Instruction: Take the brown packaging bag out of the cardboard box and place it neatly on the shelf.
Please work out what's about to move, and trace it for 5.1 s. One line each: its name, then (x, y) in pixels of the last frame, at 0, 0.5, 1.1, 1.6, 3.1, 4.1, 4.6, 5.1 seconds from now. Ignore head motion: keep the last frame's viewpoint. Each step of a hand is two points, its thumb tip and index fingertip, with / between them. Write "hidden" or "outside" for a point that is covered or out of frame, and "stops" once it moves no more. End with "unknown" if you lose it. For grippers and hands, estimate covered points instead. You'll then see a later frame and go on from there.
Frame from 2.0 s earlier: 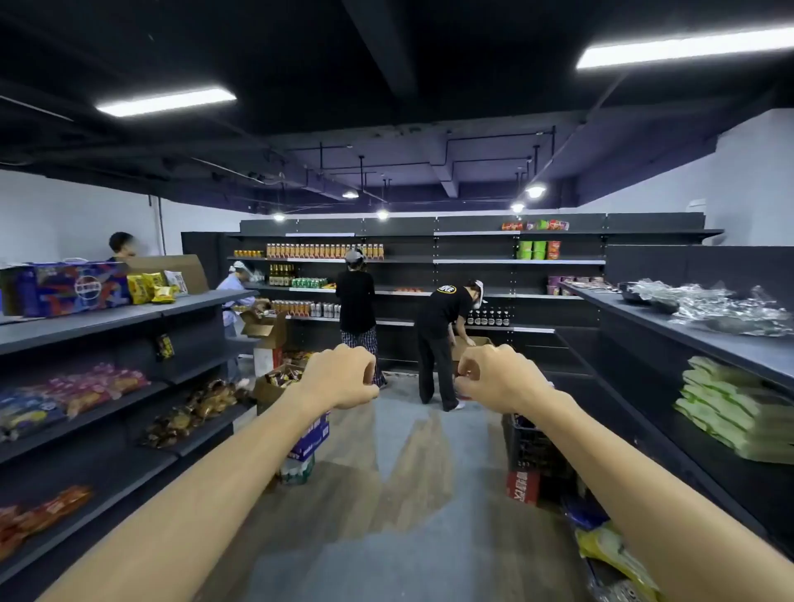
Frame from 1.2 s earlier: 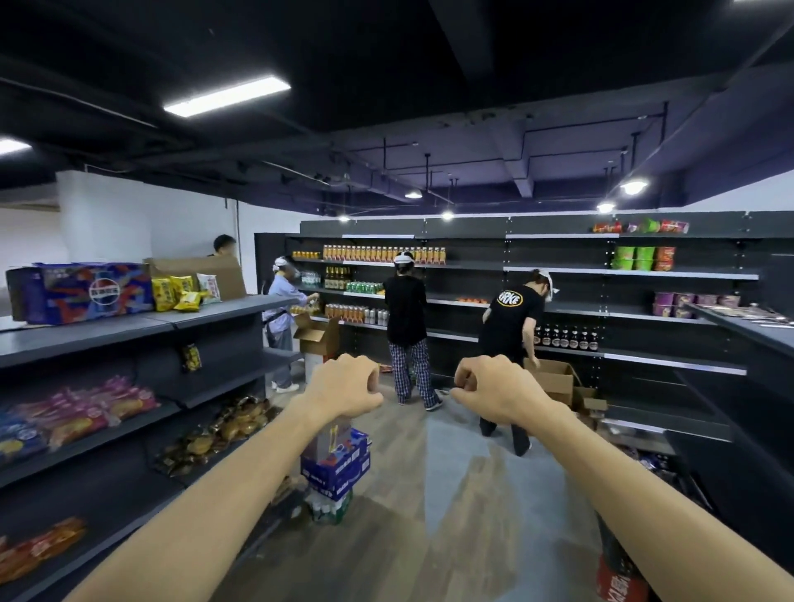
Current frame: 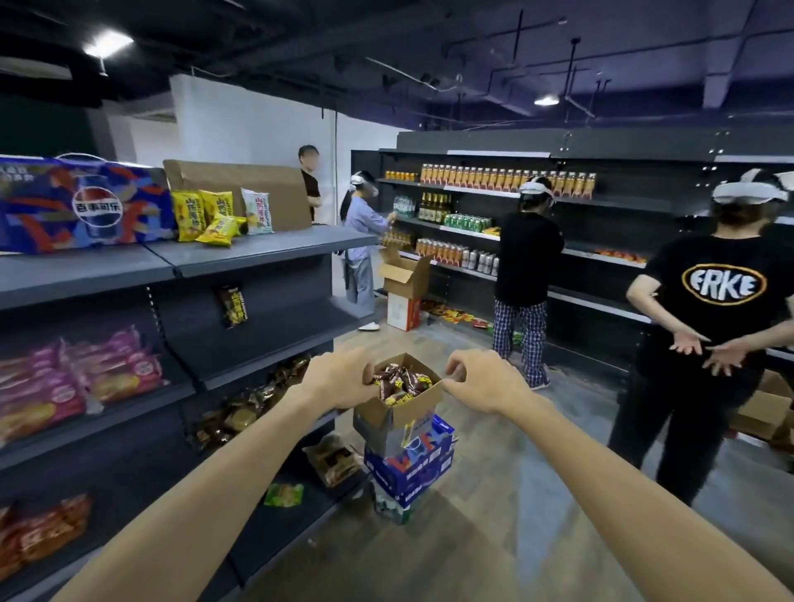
brown snack bag: hidden hidden hidden (390, 350) (389, 371) (389, 369) (390, 359) (372, 325)
brown snack bag: hidden hidden hidden (424, 356) (409, 360) (408, 361) (408, 353) (389, 318)
left hand: (376, 385)/(371, 383) (394, 330)/(388, 328) (401, 335)/(397, 335) (401, 356)/(398, 356) (388, 381)/(384, 367) (397, 380)/(384, 368) (396, 368)/(382, 361) (377, 334)/(366, 325)
right hand: (438, 380)/(442, 376) (434, 327)/(436, 326) (426, 339)/(428, 334) (433, 361)/(430, 355) (415, 371)/(405, 359) (403, 375)/(403, 360) (408, 368)/(408, 355) (388, 329)/(389, 319)

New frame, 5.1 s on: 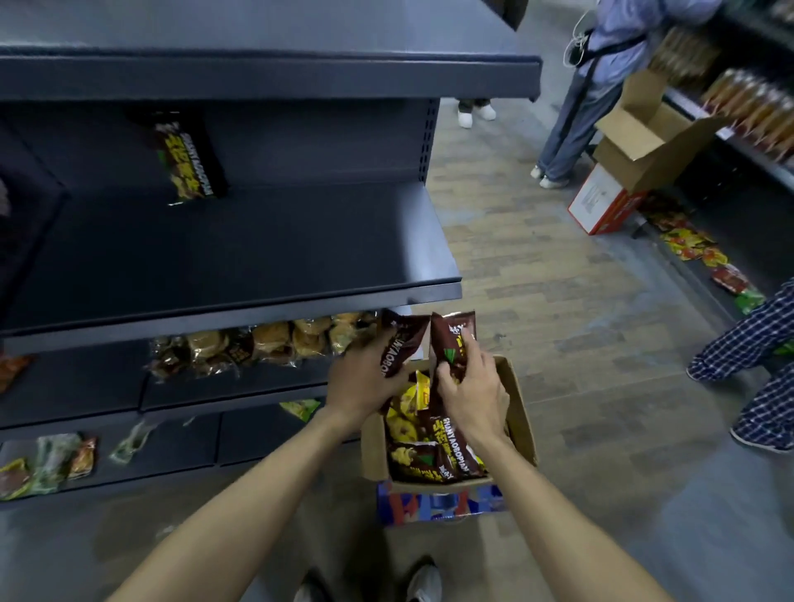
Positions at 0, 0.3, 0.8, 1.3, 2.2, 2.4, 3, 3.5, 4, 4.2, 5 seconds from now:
brown snack bag: (397, 348) (309, 330) (149, 256) (173, 209) (185, 160) (183, 161) (167, 182) stops
brown snack bag: (453, 348) (344, 319) (160, 257) (201, 196) (204, 136) (196, 136) (139, 150) stops
left hand: (406, 365)/(397, 326) (311, 341)/(297, 306) (160, 277)/(125, 246) (185, 219)/(150, 191) (210, 176)/(175, 146) (209, 179)/(169, 143) (180, 228)/(166, 200) (38, 194)/(9, 194) outside outside outside
right hand: (445, 361)/(467, 328) (357, 321)/(381, 283) (215, 256)/(237, 214) (232, 199)/(251, 168) (218, 158)/(236, 126) (219, 176)/(233, 127) (225, 206)/(231, 177) (124, 201)/(140, 191) outside outside outside

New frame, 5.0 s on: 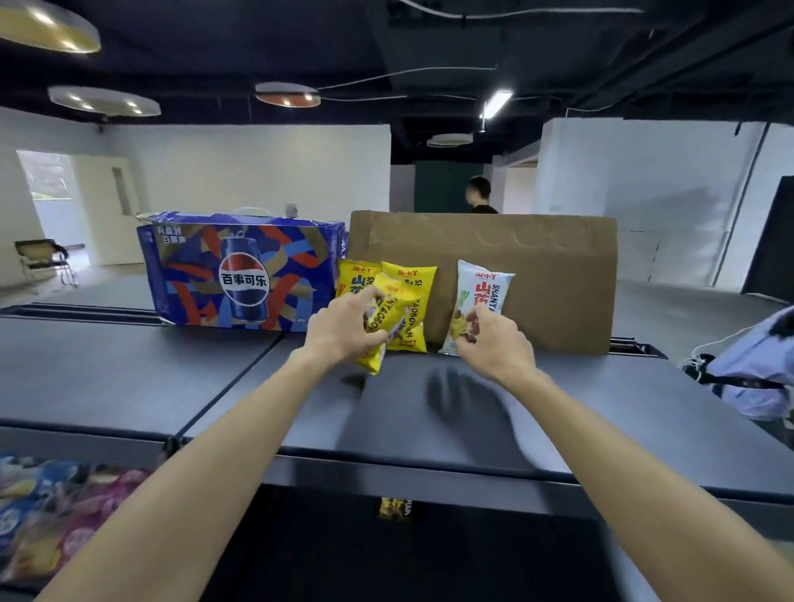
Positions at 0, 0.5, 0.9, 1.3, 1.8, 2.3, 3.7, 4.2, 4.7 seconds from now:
yellow snack bag: (386, 319) (364, 311) (347, 304) (337, 304) (362, 346) hidden hidden hidden hidden
left hand: (384, 333)/(380, 298) (383, 321)/(352, 283) (371, 324)/(342, 284) (375, 336)/(363, 292) (549, 418)/(517, 400) outside outside outside outside
right hand: (459, 339)/(468, 327) (450, 336)/(459, 325) (455, 349)/(463, 335) (459, 370)/(468, 352) (645, 476)/(643, 460) outside outside outside outside

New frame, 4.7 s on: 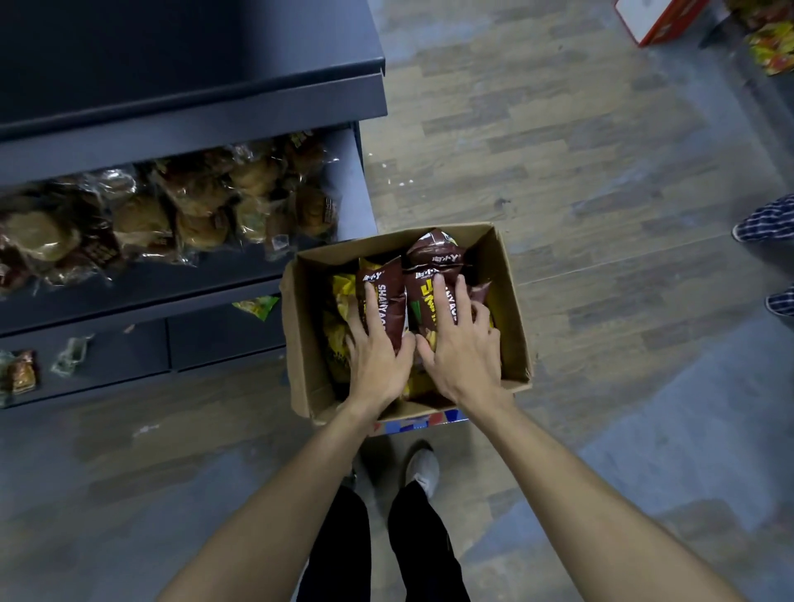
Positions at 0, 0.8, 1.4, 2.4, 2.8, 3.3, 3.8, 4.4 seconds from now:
brown snack bag: (383, 304) (113, 383) hidden outside outside outside stops
brown snack bag: (435, 302) (305, 327) outside outside outside outside stops
left hand: (410, 330)/(367, 285) (200, 369)/(131, 302) outside outside outside outside outside (102, 410)/(102, 376)
right hand: (417, 333)/(445, 277) (278, 372)/(313, 278) outside outside outside outside outside (268, 315)/(324, 251)

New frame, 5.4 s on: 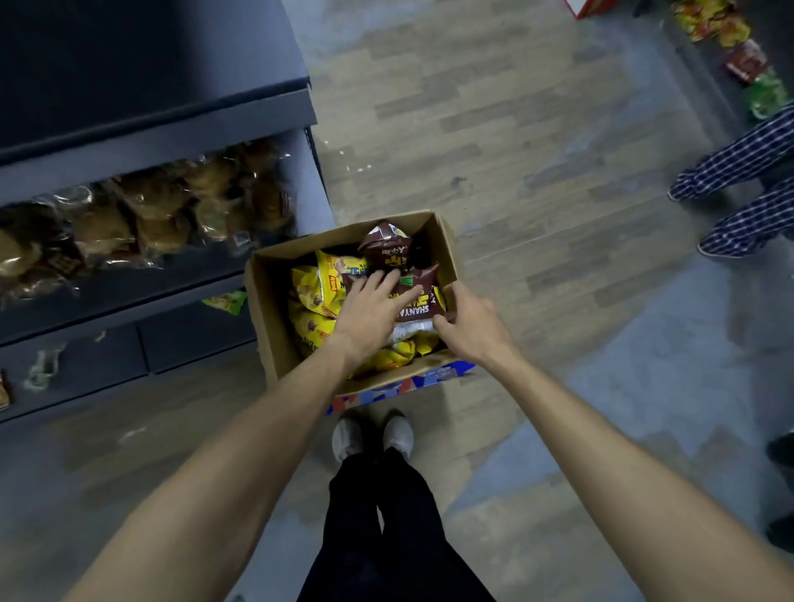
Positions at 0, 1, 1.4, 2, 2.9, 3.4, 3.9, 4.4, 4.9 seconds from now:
brown snack bag: (416, 297) (354, 316) (327, 301) (342, 289) (308, 297) (15, 337) outside outside outside
brown snack bag: (386, 246) (379, 245) (401, 266) (400, 265) (366, 266) (165, 321) outside outside outside
left hand: (391, 318)/(419, 280) (331, 346)/(334, 295) (329, 321)/(307, 276) (354, 311)/(321, 268) (321, 318)/(278, 270) (25, 390)/outside outside outside outside
right hand: (439, 317)/(446, 298) (390, 259)/(390, 240) (403, 256)/(417, 238) (373, 293)/(412, 251) (350, 298)/(374, 245) (132, 364)/(160, 286) outside outside outside

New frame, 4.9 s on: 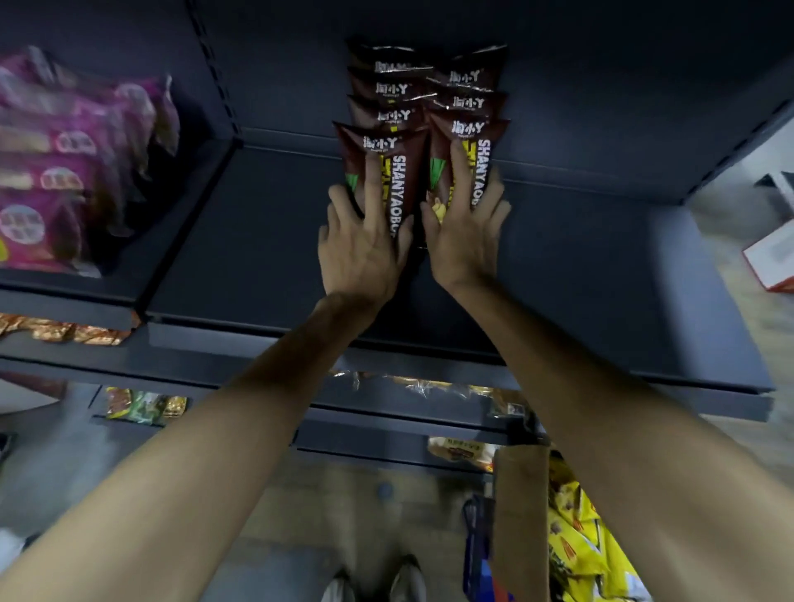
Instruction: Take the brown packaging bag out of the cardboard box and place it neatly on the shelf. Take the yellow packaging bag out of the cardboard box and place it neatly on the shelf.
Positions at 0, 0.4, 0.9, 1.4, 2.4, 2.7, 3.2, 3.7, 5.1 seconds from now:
brown snack bag: (385, 186) (381, 190) (379, 207) (379, 207) hidden hidden hidden hidden hidden
brown snack bag: (463, 168) (459, 180) (460, 188) (460, 188) hidden hidden hidden hidden hidden
yellow snack bag: (605, 493) (605, 493) (605, 493) (605, 493) (605, 490) (606, 492) (582, 490) (572, 511) (559, 499)
yellow snack bag: (646, 578) (646, 578) (646, 578) (646, 578) (656, 575) (649, 572) (639, 563) (653, 539) (641, 530)
left hand: (409, 217)/(365, 159) (401, 246)/(364, 174) (373, 325)/(366, 264) (590, 490)/(574, 449) (625, 554)/(651, 515) (636, 535)/(667, 506) (615, 529)/(630, 493) (623, 534)/(618, 493) (612, 541)/(599, 475)
right hand: (426, 202)/(463, 145) (444, 251)/(466, 175) (490, 313)/(497, 260) (718, 535)/(712, 474) outside/(710, 591) outside/(712, 595) (709, 587)/(694, 564) (684, 557)/(699, 532) (621, 541)/(656, 504)

